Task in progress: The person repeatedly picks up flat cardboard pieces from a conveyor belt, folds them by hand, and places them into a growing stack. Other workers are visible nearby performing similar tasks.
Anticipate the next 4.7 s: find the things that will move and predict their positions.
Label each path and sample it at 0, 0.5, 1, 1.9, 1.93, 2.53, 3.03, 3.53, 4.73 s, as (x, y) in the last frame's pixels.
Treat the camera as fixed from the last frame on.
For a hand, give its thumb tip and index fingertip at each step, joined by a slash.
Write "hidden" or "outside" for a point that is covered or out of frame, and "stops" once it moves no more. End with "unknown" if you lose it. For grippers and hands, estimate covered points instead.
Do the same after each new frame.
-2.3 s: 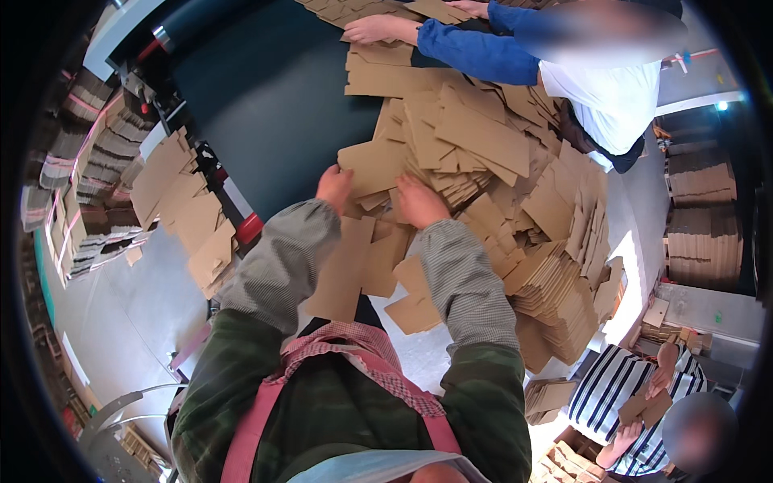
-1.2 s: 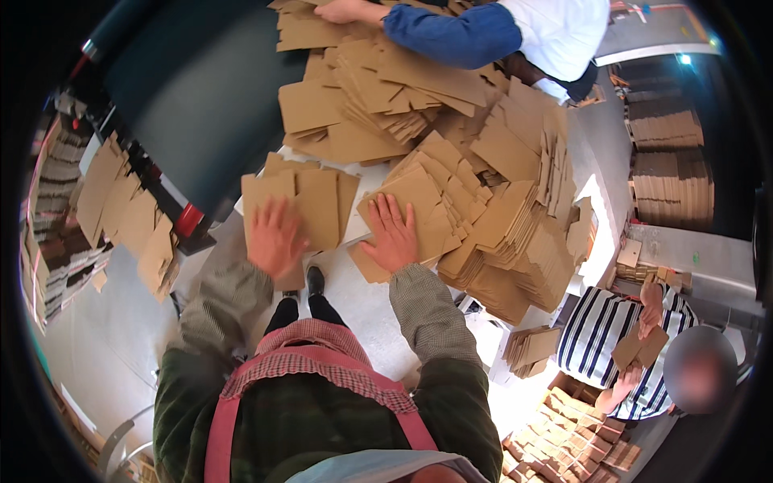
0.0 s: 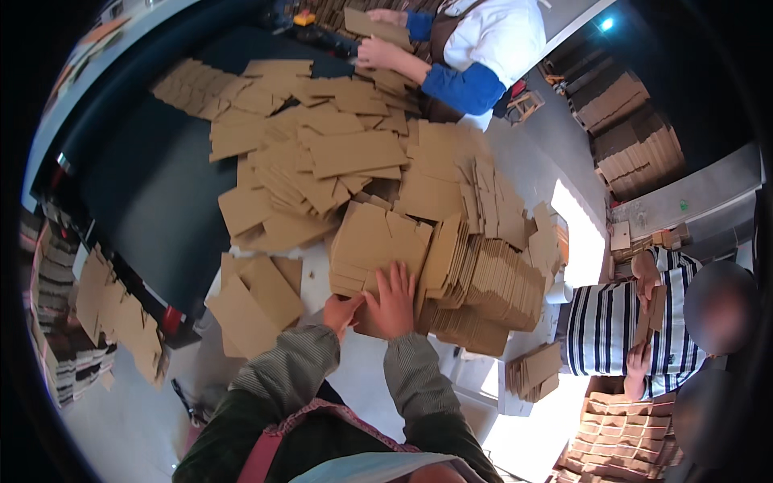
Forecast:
left hand: (364, 290)/(356, 292) (338, 299)/(327, 282) (244, 345)/(217, 331) (279, 335)/(264, 292) (279, 335)/(264, 293) (273, 319)/(265, 291) (276, 316)/(267, 292) (280, 319)/(269, 291) (284, 329)/(267, 291)
right hand: (367, 292)/(381, 269) (371, 295)/(382, 274) (322, 312)/(326, 291) (277, 297)/(279, 285) (275, 298)/(280, 286) (300, 343)/(281, 302) (301, 320)/(294, 304) (303, 314)/(298, 303) (337, 296)/(336, 292)

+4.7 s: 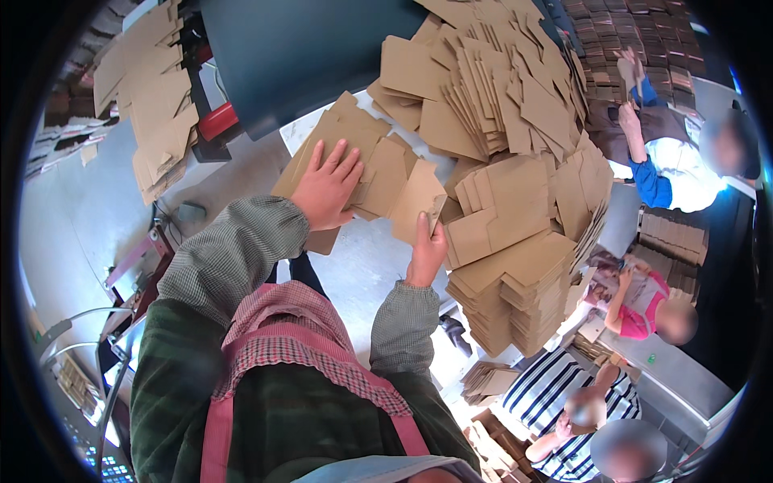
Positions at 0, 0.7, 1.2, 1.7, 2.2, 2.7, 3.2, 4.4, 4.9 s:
flat brown cardboard box blank: (360, 171) (381, 193) (158, 90) (157, 100) (154, 92) stops
stack of folded cardboard blanks: (501, 208) (501, 208) (501, 208) (501, 208) (478, 200) (457, 196) (493, 182) (512, 185) (512, 186)
right hand: (424, 218)/(422, 211) (430, 250)/(433, 235) (234, 182)/(231, 184) (237, 183)/(233, 176) (513, 378)/(514, 371) (397, 253)/(395, 244) (463, 231)/(462, 222) (450, 215)/(481, 216) (497, 147)/(542, 163)

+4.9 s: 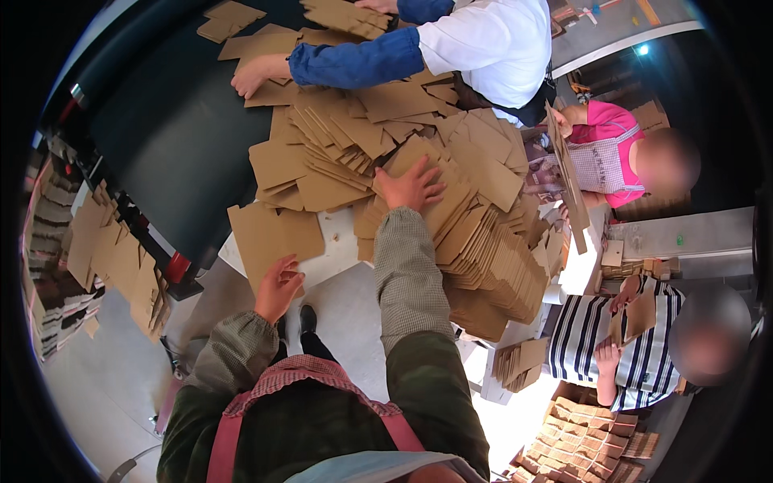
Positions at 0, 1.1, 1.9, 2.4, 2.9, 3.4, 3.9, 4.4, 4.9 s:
stack of folded cardboard blanks: (417, 193) (419, 212) stops
flat brown cardboard box blank: (272, 242) (278, 270) (286, 282) (272, 263) (278, 269) stops
left hand: (302, 277)/(296, 257) (258, 269)/(259, 256) (255, 261)/(245, 245) (255, 259)/(232, 231) (269, 249)/(268, 231) (269, 247)/(268, 228) (270, 247)/(268, 229) (275, 262)/(265, 234) (282, 264)/(271, 239)
right hand: (381, 172)/(428, 157) (309, 252)/(309, 236) (310, 225)/(297, 218) (290, 238)/(294, 230) (284, 249)/(290, 247) (279, 241)/(287, 244) (280, 239)/(292, 246) (286, 237)/(296, 245) (288, 244)/(291, 235)

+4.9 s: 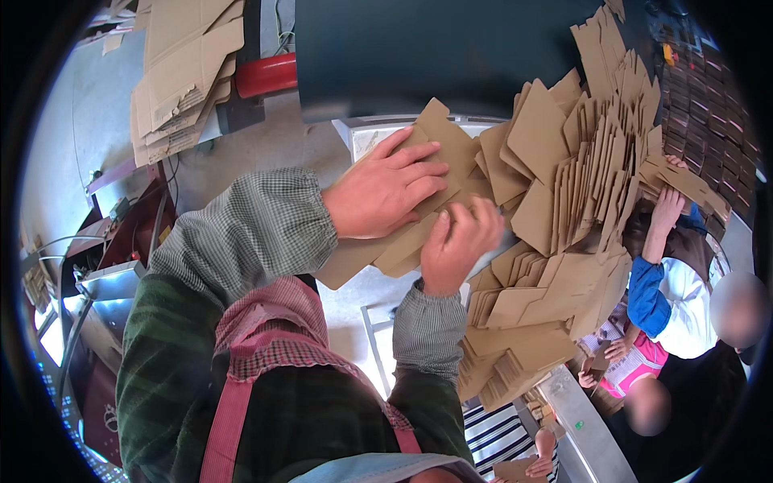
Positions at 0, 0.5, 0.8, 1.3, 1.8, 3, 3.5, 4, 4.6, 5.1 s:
flat brown cardboard box blank: (399, 217) (386, 226) (403, 200) (398, 197) (401, 190) (408, 193) (413, 191) (403, 196) (415, 195) (394, 264)
left hand: (411, 217)/(437, 188) (406, 212)/(421, 195) (369, 277)/(400, 199) (360, 259)/(402, 197) (363, 256)/(406, 200) (381, 255)/(413, 203) (370, 258)/(409, 201) (377, 265)/(406, 199) (388, 204)/(385, 177) (381, 267)/(394, 224)
right hand: (447, 212)/(459, 207) (381, 263)/(418, 234) (378, 255)/(409, 228) (385, 252)/(400, 230) (395, 247)/(405, 230) (406, 251)/(419, 238) (394, 268)/(409, 238) (391, 228)/(445, 198) (425, 220)/(456, 220) (457, 288)/(481, 266)

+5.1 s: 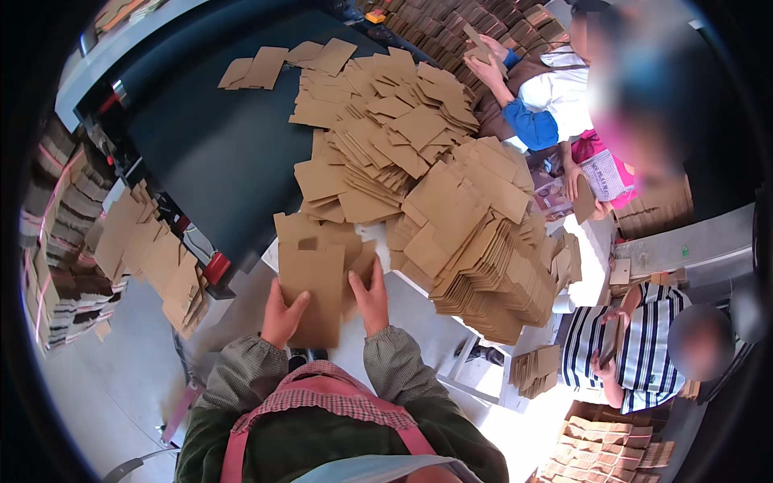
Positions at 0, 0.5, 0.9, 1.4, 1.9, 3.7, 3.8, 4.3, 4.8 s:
flat brown cardboard box blank: (316, 290) (333, 293) (315, 282) (314, 256) (322, 253) (311, 278) (312, 284) (318, 284) (320, 281)
left hand: (307, 294)/(297, 274) (355, 323)/(309, 253) (332, 304)/(307, 241) (294, 265)/(302, 246) (315, 273)/(293, 223) (321, 248)/(316, 227) (319, 254)/(313, 231) stops
right hand: (353, 272)/(371, 254) (365, 274)/(355, 244) (348, 265)/(341, 239) (627, 399)/(622, 395) (631, 424)/(629, 425) (334, 260)/(331, 252) (331, 265)/(330, 253) (331, 271)/(333, 256) (336, 270)/(336, 254)

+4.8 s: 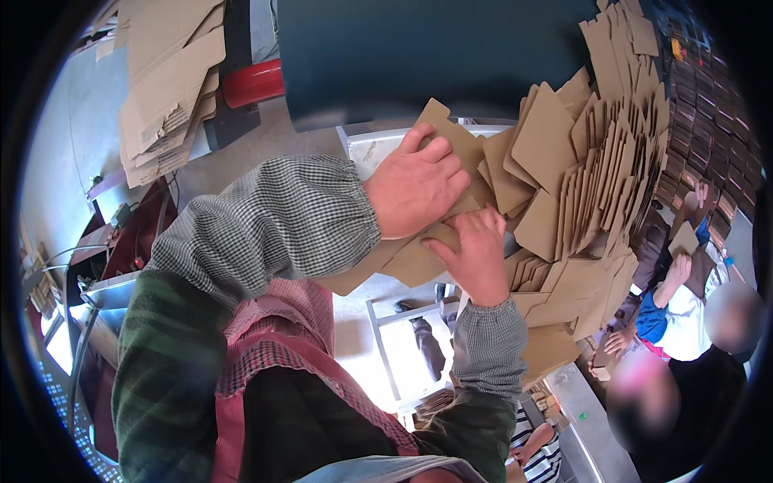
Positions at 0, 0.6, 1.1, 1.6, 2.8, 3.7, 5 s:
left hand: (439, 203)/(450, 180) (428, 216)/(464, 183) (429, 216)/(462, 188) (423, 224)/(459, 193) (414, 234)/(452, 199) (421, 234)/(448, 202) (346, 199)/(335, 151)
right hand: (430, 244)/(449, 227) (429, 246)/(445, 227) (428, 247)/(447, 231) (427, 242)/(445, 225) (402, 253)/(452, 226) (436, 245)/(461, 211) (446, 263)/(484, 252)

